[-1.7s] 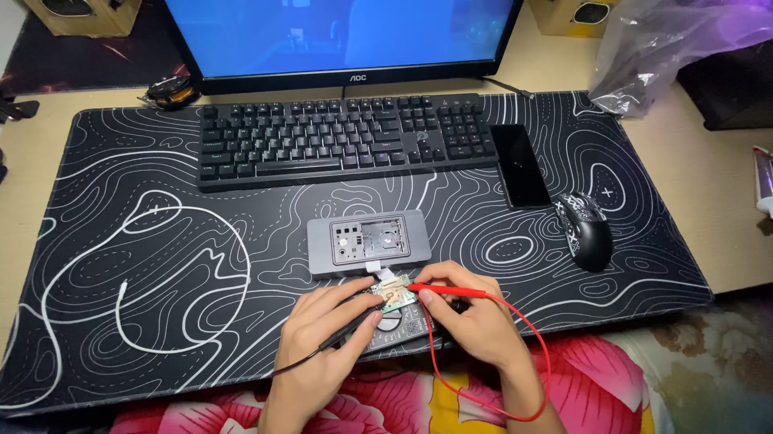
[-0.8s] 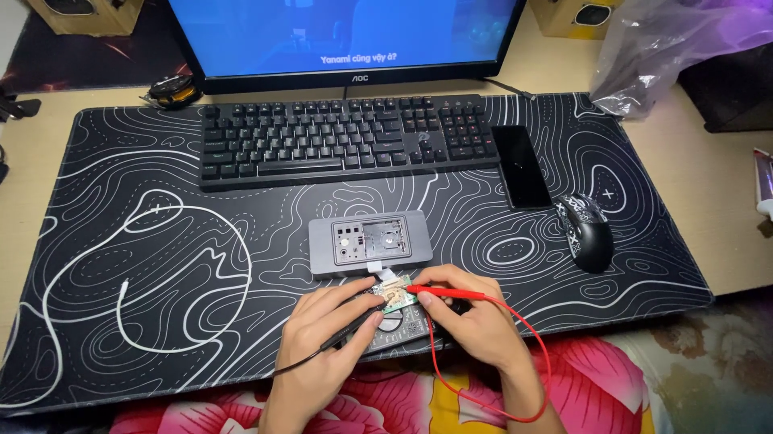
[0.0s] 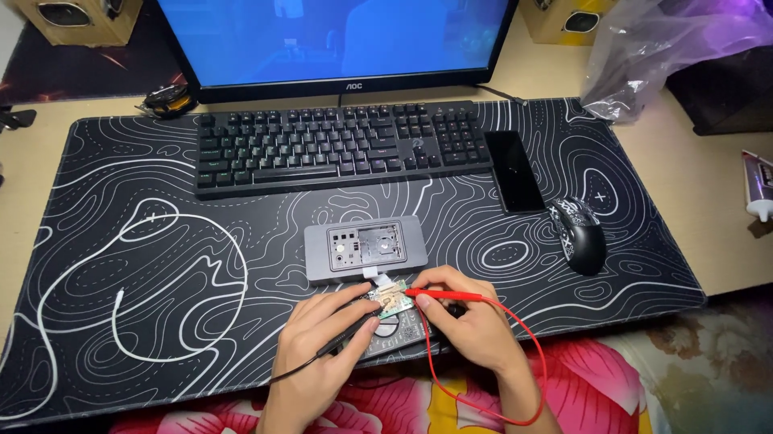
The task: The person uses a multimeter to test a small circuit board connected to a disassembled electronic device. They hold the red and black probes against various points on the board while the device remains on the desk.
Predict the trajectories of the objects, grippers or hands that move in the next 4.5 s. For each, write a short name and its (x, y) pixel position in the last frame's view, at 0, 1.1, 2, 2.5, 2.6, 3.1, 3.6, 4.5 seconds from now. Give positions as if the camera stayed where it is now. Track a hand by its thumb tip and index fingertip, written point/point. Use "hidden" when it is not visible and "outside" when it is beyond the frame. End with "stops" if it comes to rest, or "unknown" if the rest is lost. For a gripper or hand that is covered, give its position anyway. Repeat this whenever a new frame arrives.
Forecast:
red multimeter probe: (444, 294) (444, 295) (449, 291) (449, 280) (449, 281) (451, 280) (451, 280) (446, 284)

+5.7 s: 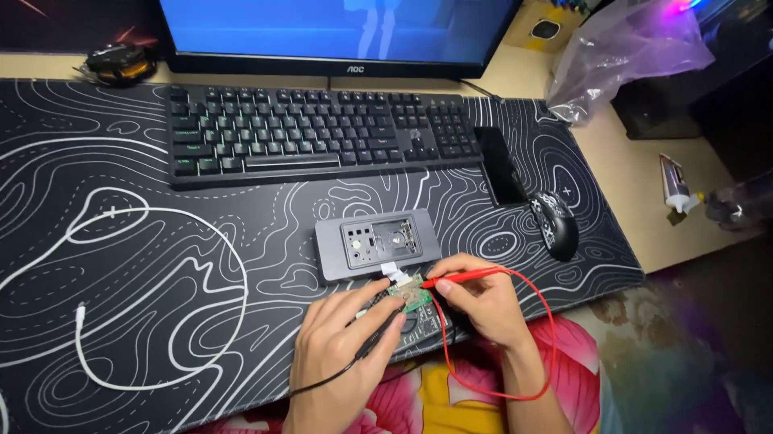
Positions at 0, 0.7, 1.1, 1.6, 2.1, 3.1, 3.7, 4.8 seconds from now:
red multimeter probe: (463, 276) (460, 280) (462, 282) (461, 282) (459, 285) (459, 284) (460, 284) (582, 207)
right hand: (438, 281)/(430, 277) (435, 286)/(426, 279) (436, 286)/(428, 279) (436, 287)/(428, 279) (435, 289)/(426, 283) (435, 288)/(427, 282) (436, 288)/(426, 282) (548, 215)/(566, 186)

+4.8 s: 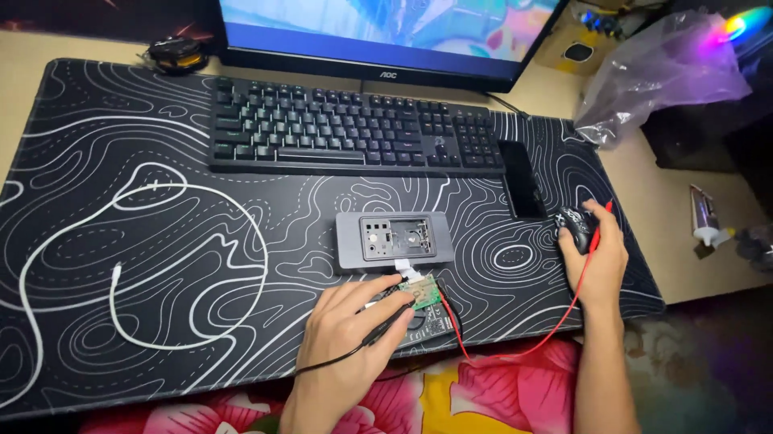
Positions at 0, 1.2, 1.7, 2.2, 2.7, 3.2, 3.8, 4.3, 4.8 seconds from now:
red multimeter probe: (600, 227) (597, 230) (517, 243) (627, 241) (637, 252) (482, 279) (470, 280) (463, 274) (463, 272)
right hand: (565, 232)/(586, 204) (566, 238)/(574, 219) (526, 256)/(510, 225) (627, 254)/(599, 242) (624, 258)/(630, 239) (468, 271)/(451, 278) (453, 276)/(437, 284) (449, 274)/(438, 280) (441, 276)/(435, 276)

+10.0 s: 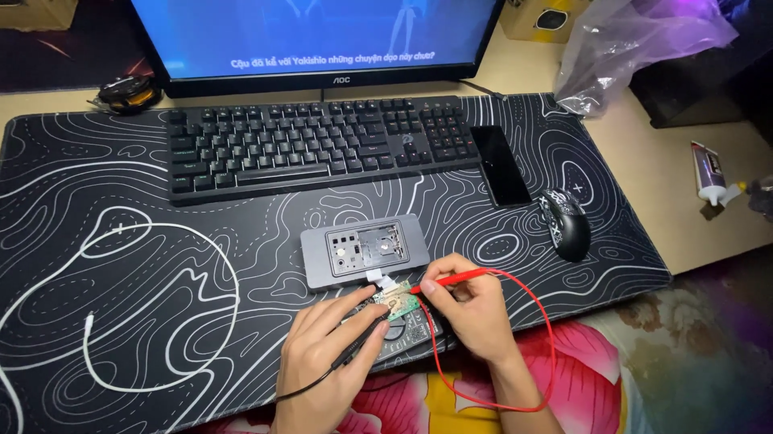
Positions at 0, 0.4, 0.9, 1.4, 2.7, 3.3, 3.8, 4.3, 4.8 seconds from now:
red multimeter probe: (449, 280) (451, 283) (455, 304) (455, 299) (456, 300) (443, 297) (447, 294) (441, 294) (439, 291)
right hand: (423, 282)/(425, 285) (424, 286)/(424, 287) (420, 296)/(417, 295) (422, 291)/(421, 290) (424, 297)/(433, 279) (423, 297)/(419, 293) (425, 290)/(420, 292) (419, 297)/(412, 292) (420, 293)/(408, 289)

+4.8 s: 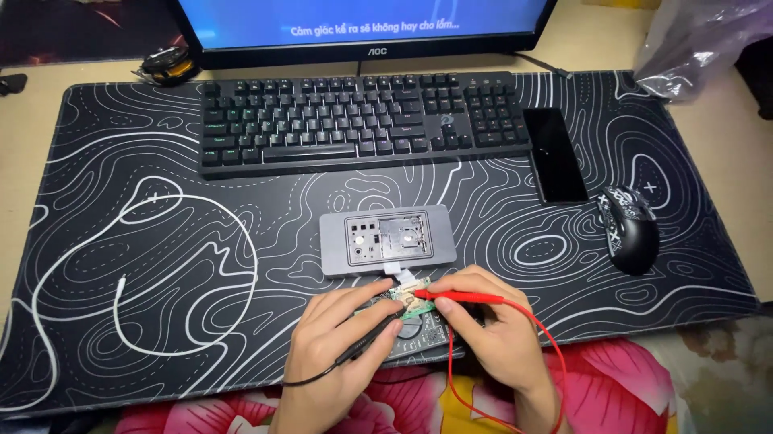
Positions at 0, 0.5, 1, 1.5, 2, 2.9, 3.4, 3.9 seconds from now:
red multimeter probe: (461, 297) (461, 292) (462, 289) (461, 285) (460, 277) (460, 282) stops
black multimeter probe: (367, 338) (364, 344) (366, 351) (359, 352) (356, 339) stops
left hand: (397, 324)/(400, 309) (398, 331)/(401, 313) (403, 342)/(406, 327) (400, 344)/(407, 329) (397, 334)/(402, 321) stops
right hand: (439, 297)/(427, 291) (443, 294)/(431, 291) (445, 293)/(434, 281) (438, 289)/(435, 281) (438, 282)/(434, 276) (441, 287)/(431, 285) stops

